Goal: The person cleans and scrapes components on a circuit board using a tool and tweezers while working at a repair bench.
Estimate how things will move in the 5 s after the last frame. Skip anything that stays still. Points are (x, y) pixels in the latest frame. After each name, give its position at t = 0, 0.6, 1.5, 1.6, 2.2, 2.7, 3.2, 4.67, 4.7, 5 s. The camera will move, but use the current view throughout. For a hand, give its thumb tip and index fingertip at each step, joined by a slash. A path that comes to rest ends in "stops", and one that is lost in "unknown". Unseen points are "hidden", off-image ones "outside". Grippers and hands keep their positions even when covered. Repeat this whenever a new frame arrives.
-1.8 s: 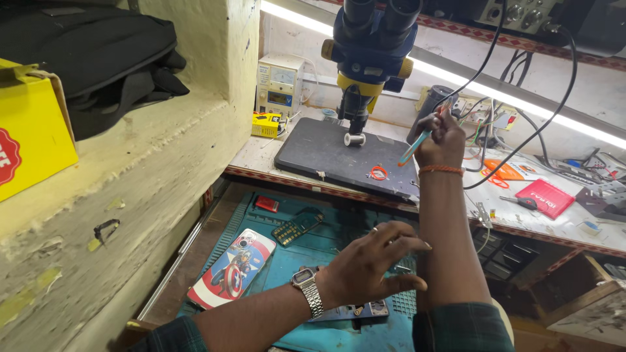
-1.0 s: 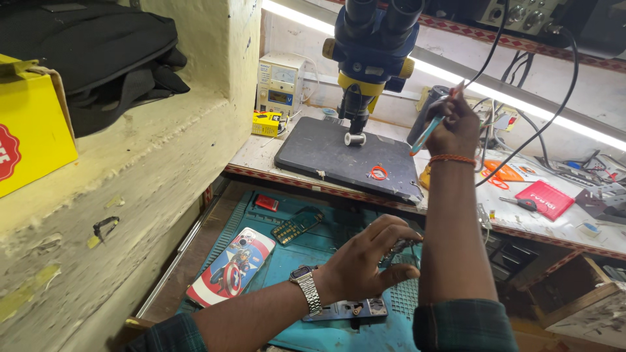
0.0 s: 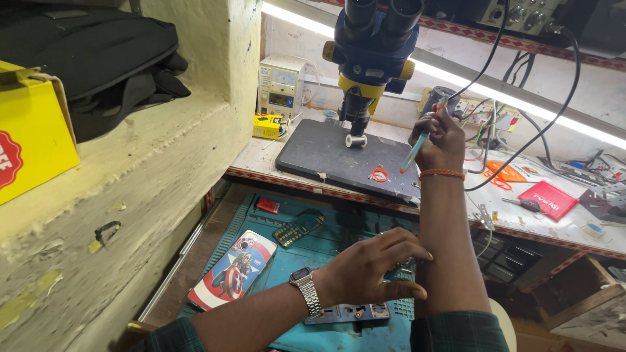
orange and teal toothbrush: (423, 140) (475, 127) (378, 201) (370, 205) (372, 205) (378, 205) (355, 216) (357, 212) stops
left hand: (422, 300)/(425, 257) (418, 321)/(426, 284) (346, 177)/(371, 193) (344, 176)/(367, 190) (349, 180)/(367, 197) (347, 180)/(367, 194) (334, 174)/(355, 185) (340, 177)/(369, 190) stops
right hand: (445, 104)/(439, 108) (508, 85)/(499, 85) (377, 203)/(380, 200) (372, 206)/(376, 205) (374, 209)/(377, 206) (374, 207)/(377, 205) (359, 219)/(362, 218) stops

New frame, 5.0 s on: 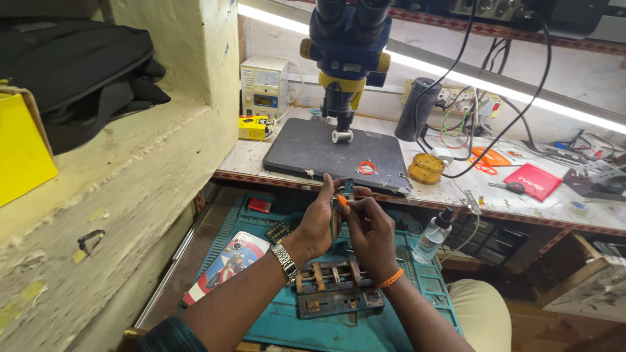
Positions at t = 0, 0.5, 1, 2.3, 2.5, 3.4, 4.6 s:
orange and teal toothbrush: (344, 203) (346, 208) (349, 201) (342, 209) (346, 206) (351, 200) (359, 194)
green phone circuit board: (345, 192) (344, 193) (344, 191) (339, 194) (339, 193) (339, 197) (344, 207)
left hand: (323, 176)/(353, 185) (323, 172)/(354, 181) (324, 173)/(356, 182) (319, 171)/(351, 181) (319, 171)/(352, 178) (322, 173)/(357, 177) (336, 181)/(367, 192)
right hand: (348, 208)/(351, 207) (349, 211)/(353, 209) (350, 206)/(353, 207) (343, 211)/(348, 211) (348, 209)/(351, 208) (352, 203)/(357, 198) (358, 199)/(365, 200)

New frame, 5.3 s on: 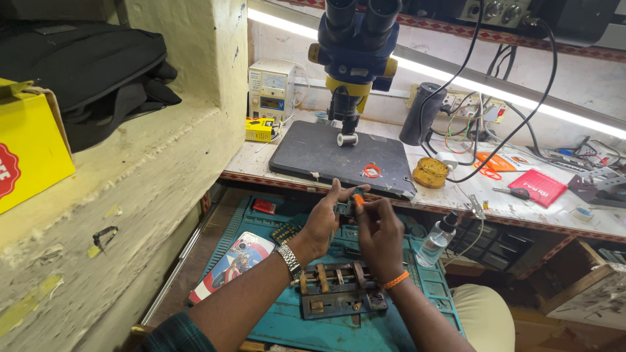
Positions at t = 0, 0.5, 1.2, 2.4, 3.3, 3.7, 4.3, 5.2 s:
orange and teal toothbrush: (360, 202) (369, 198) (368, 200) (336, 222) (340, 226) (351, 214) (358, 215) (371, 208)
green phone circuit board: (346, 207) (351, 206) (351, 210) (342, 199) (325, 183) (321, 180) (332, 187) (338, 174)
left hand: (335, 181)/(368, 190) (337, 180)/(370, 189) (340, 182)/(372, 194) (322, 175)/(357, 180) (300, 166)/(333, 160) (294, 164)/(329, 158) (305, 165)/(342, 164) (361, 198)/(365, 202)
right hand: (359, 207)/(367, 211) (368, 201)/(374, 204) (365, 202)/(372, 206) (337, 226)/(343, 227) (343, 228)/(351, 230) (352, 218)/(356, 216) (349, 215)/(354, 213) (359, 206)/(367, 203)

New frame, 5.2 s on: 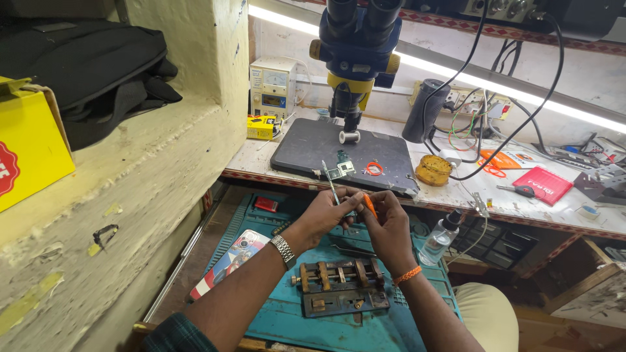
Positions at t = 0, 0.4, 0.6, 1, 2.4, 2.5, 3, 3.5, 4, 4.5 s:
orange and teal toothbrush: (371, 206) (388, 192) (387, 194) (383, 194) (358, 199) (361, 197) (360, 199) stops
left hand: (361, 196)/(365, 200) (356, 192)/(357, 194) (357, 194)/(354, 197) (357, 195)/(356, 194) (353, 191)/(357, 185) stops
right hand: (359, 205)/(366, 201) (383, 192)/(380, 194) (381, 193)/(382, 195) (379, 196)/(381, 193) (363, 210)/(365, 193) stops

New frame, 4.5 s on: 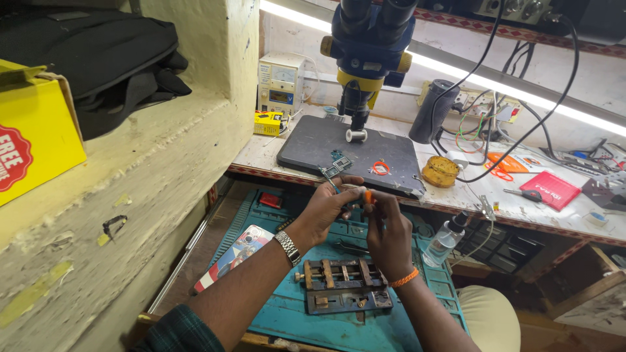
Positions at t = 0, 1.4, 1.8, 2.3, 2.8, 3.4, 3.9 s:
orange and teal toothbrush: (370, 198) (353, 197) (384, 191) (345, 239) (366, 246) stops
green phone circuit board: (335, 167) (332, 167) (331, 162) (330, 163) (323, 160) (307, 159) (310, 159)
curved metal tweezers: (355, 247) (355, 247) (355, 247) hidden hidden (372, 197) (379, 198)
left hand: (361, 190)/(363, 183) (357, 189)/(357, 181) (358, 184)/(357, 177) (359, 184)/(356, 177) (353, 180)/(350, 172) (343, 173)/(337, 166) (345, 174)/(339, 167)
right hand: (371, 205)/(374, 193) (367, 205)/(373, 194) (386, 198)/(391, 193) (353, 242)/(357, 236) (354, 249)/(357, 241) (370, 205)/(378, 200) (375, 204)/(389, 206)

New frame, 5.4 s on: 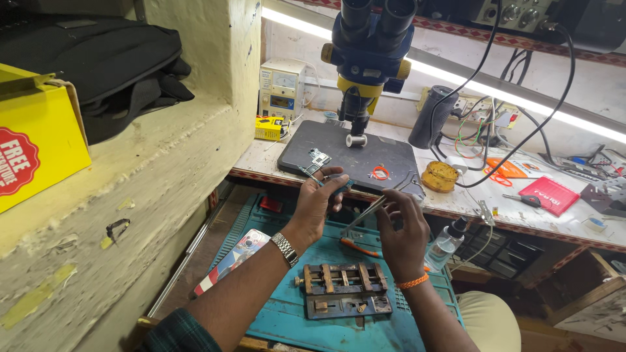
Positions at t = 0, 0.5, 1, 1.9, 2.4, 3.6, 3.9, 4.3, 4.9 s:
curved metal tweezers: (378, 203) (383, 241) (383, 239) (394, 224) (398, 216) (403, 188) (402, 194) (395, 187) (390, 184)
right hand: (380, 205)/(385, 189) (365, 217)/(367, 205) (363, 217)/(366, 203) (368, 213)/(365, 200) (376, 211)/(369, 201) (387, 203)/(405, 187) (386, 201)/(401, 188) (389, 200)/(410, 193) (393, 200)/(400, 206)

